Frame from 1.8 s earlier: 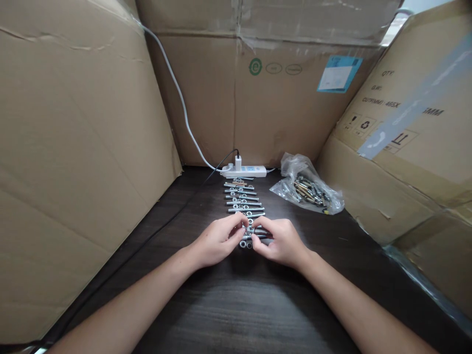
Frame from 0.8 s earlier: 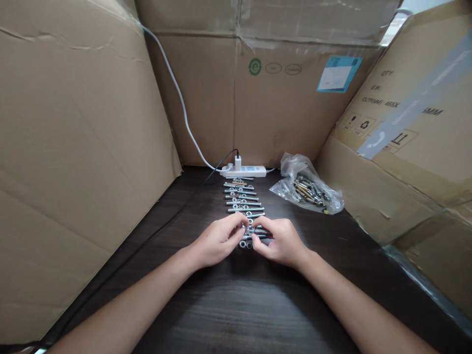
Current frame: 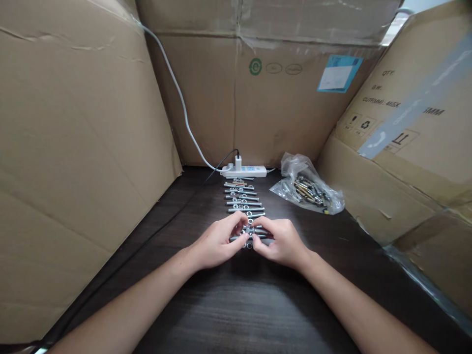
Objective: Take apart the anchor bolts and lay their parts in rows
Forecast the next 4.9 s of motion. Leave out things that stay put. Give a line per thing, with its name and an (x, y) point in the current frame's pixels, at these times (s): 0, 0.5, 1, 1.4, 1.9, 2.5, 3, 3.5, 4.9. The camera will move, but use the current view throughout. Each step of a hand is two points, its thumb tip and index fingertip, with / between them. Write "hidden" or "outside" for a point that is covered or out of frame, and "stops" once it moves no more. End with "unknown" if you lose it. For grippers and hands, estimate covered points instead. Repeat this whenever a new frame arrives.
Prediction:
silver anchor bolt shaft: (259, 231) (259, 231) (259, 231) (259, 231) (269, 225) (268, 223) (270, 229) (272, 232) (271, 239)
silver hex nut: (246, 230) (246, 230) (245, 230) (245, 230) (237, 316) (238, 281) (239, 259) (240, 255) hidden
left hand: (248, 236)/(248, 231) (247, 229)/(246, 237) (248, 236)/(249, 233) (248, 236)/(249, 231) (266, 290)/(263, 284) (237, 304)/(239, 304) (240, 261)/(240, 258) (239, 260)/(238, 252) (259, 246)/(263, 241)
right hand: (256, 237)/(251, 231) (255, 238)/(251, 231) (255, 237)/(251, 231) (254, 236)/(252, 230) (261, 226)/(260, 221) (262, 225)/(261, 221) (264, 234)/(261, 231) (266, 236)/(265, 236) (264, 243)/(254, 243)

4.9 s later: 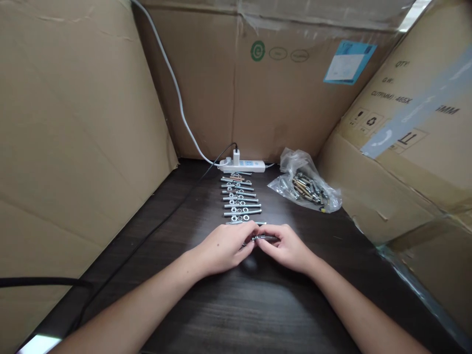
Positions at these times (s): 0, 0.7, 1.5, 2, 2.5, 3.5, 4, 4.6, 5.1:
silver anchor bolt shaft: (265, 238) (267, 238) (268, 235) (269, 243) (268, 248) (268, 248) (267, 245) (266, 243) (262, 248)
split lock washer: (254, 238) (254, 238) (252, 235) hidden hidden hidden hidden (250, 263) (250, 263)
flat silver washer: (257, 238) (260, 237) (260, 236) (263, 246) (262, 251) (260, 261) stops
silver expansion sleeve: hidden hidden hidden hidden hidden (257, 252) (256, 247) (250, 246) (239, 252)
left hand: (253, 245)/(258, 240) (257, 243)/(256, 240) (256, 240)/(258, 238) (251, 249)/(257, 250) (245, 248)/(255, 255) (247, 250)/(258, 258) (254, 253)/(262, 253) (248, 251)/(245, 253) (232, 256)/(228, 256)
right hand: (259, 242)/(249, 241) (258, 240)/(252, 241) (261, 238)/(257, 240) (267, 249)/(260, 247) (264, 257)/(258, 252) (270, 252)/(268, 257) (266, 249)/(259, 251) (259, 244)/(260, 249) (270, 251)/(270, 254)

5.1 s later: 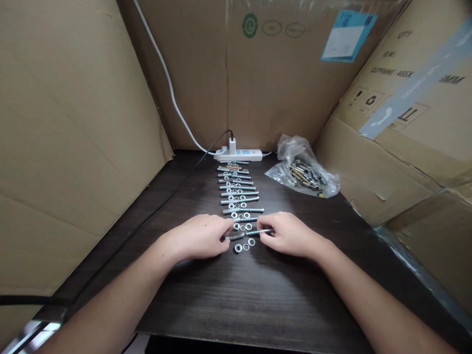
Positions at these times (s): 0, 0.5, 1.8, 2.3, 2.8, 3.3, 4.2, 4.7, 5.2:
assembled silver anchor bolt: hidden hidden hidden hidden hidden hidden (310, 178) (312, 169) (248, 198)
left hand: (228, 240)/(224, 241) (234, 232)/(230, 235) (239, 237)/(236, 242) (248, 226)/(241, 235) (246, 215)/(236, 228) (243, 215)/(233, 226) (240, 212)/(232, 223) (239, 211)/(235, 221) (237, 207)/(237, 205)
right hand: (266, 235)/(266, 238) (263, 231)/(260, 231) (252, 238)/(253, 241) (286, 196)/(284, 199) (309, 189)/(307, 186) (318, 178)/(319, 175) (306, 178)/(311, 182) (322, 163)/(324, 171) (260, 191)/(260, 200)

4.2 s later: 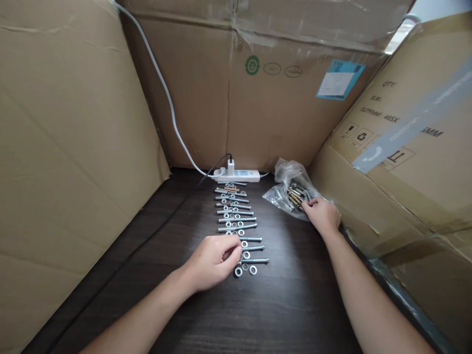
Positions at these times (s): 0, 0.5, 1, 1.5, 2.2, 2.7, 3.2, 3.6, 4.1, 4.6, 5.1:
assembled silver anchor bolt: (308, 204) (312, 200) (250, 233) (251, 246) (256, 249) stops
left hand: (242, 248)/(232, 261) (240, 247)/(236, 257) (238, 243)/(238, 239) (241, 248)/(247, 241) (241, 251)/(249, 252) (246, 253)/(248, 257) (243, 250)/(248, 251) (243, 250)/(246, 255) (240, 250)/(249, 253) (243, 248)/(247, 254) (239, 248)/(245, 249)
right hand: (305, 203)/(309, 206) (322, 196)/(323, 203) (263, 226)/(262, 234) (246, 252)/(241, 241) (249, 250)/(251, 255) (249, 252)/(250, 257) (247, 257)/(250, 257) (250, 254)/(252, 254) (249, 259)/(250, 257) stops

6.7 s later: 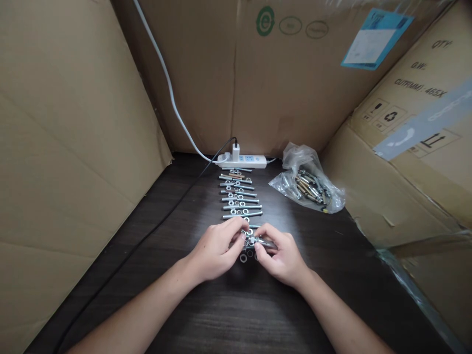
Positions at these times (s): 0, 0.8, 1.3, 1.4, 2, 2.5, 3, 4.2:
left hand: (244, 236)/(248, 237) (245, 243)/(255, 244) (242, 235)/(249, 236) (244, 240)/(253, 241) (252, 244)/(252, 243) (251, 235)/(244, 256) (248, 235)/(245, 248) (249, 230)/(250, 239)
right hand: (254, 248)/(255, 244) (255, 248)/(255, 245) (256, 247)/(257, 243) (256, 247)/(256, 243) (254, 248)/(255, 245) (252, 251)/(250, 245) (253, 248)/(252, 244) (251, 245)/(244, 232)

